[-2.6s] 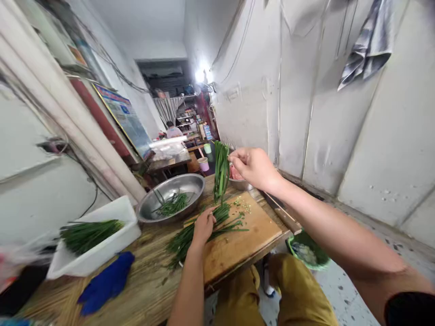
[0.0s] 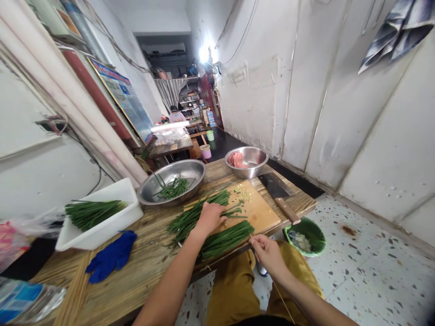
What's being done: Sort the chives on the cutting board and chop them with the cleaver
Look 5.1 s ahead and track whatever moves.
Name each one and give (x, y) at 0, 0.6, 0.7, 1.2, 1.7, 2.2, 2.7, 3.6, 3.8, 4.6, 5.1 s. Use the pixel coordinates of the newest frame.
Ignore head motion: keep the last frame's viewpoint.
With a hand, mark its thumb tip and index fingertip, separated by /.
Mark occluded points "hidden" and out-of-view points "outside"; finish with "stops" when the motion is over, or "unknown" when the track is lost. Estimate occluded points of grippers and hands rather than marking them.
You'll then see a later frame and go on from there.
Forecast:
bunch of green chives on a bamboo skewer: (224, 241) (224, 237) (224, 236) (223, 236) (224, 238) (229, 225) (227, 228) stops
left hand: (227, 217)/(225, 215) (243, 211)/(242, 224) (244, 211)/(244, 219) (243, 216)/(243, 221) (233, 207)/(233, 213) (235, 208)/(234, 208) (234, 204)/(236, 205) (237, 201)/(239, 203) (237, 202)/(239, 203) (231, 204)/(230, 205) (232, 201)/(233, 203)
right hand: (251, 237)/(250, 246) (252, 232)/(247, 235) (251, 231)/(247, 235) (249, 231)/(245, 235) (249, 230)/(248, 239) (253, 215)/(251, 221) (251, 220)/(251, 227) stops

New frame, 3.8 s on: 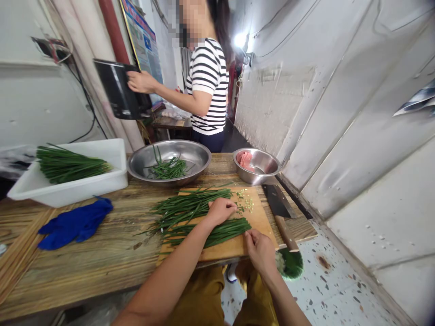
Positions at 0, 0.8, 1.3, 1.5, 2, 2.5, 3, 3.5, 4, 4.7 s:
left hand: (236, 208)/(237, 209) (229, 208)/(228, 209) (231, 205)/(232, 208) (232, 205)/(235, 208) (236, 208)/(237, 212) (237, 208)/(234, 216) (233, 207)/(239, 205) (240, 206)/(236, 209) (237, 207)/(237, 210) (239, 208)/(240, 212)

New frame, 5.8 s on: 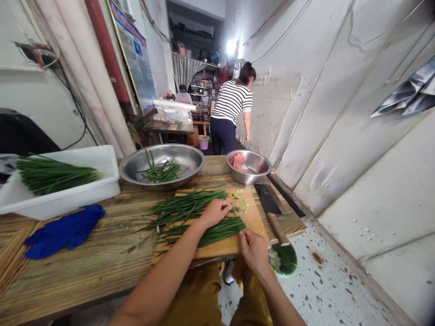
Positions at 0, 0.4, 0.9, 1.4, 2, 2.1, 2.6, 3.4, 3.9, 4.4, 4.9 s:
left hand: (231, 207)/(232, 210) (231, 208)/(234, 209) (231, 208)/(234, 211) (230, 209)/(231, 214) (227, 209)/(228, 210) (225, 208)/(228, 207) (224, 202)/(229, 200) (230, 207)/(229, 216) (230, 208)/(231, 213) (230, 209)/(232, 215) (229, 206)/(230, 208)

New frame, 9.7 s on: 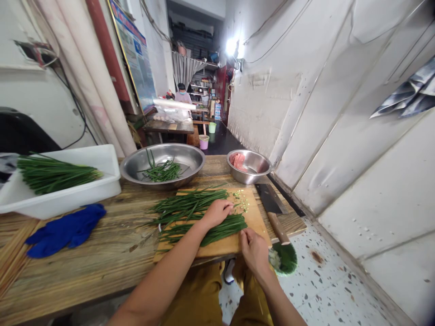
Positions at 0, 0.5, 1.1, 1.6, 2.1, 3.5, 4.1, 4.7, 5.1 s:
left hand: (232, 206)/(231, 215) (232, 207)/(231, 216) (233, 208)/(232, 216) (235, 211)/(235, 214) (236, 210)/(237, 213) (228, 204)/(230, 205) (232, 204)/(234, 209) stops

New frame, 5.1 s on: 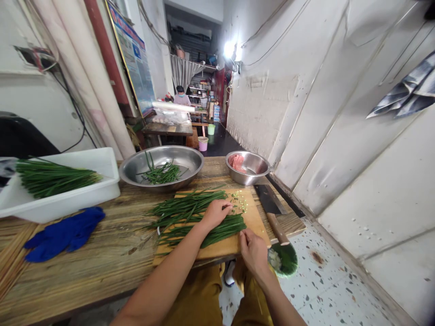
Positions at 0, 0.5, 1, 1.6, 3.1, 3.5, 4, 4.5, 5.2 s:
left hand: (231, 207)/(234, 208) (232, 208)/(234, 210) (232, 209)/(235, 212) (220, 206)/(218, 207) (232, 207)/(234, 207) (231, 207)/(233, 207) (230, 207)/(232, 208) (231, 209)/(234, 207) (231, 205)/(231, 207)

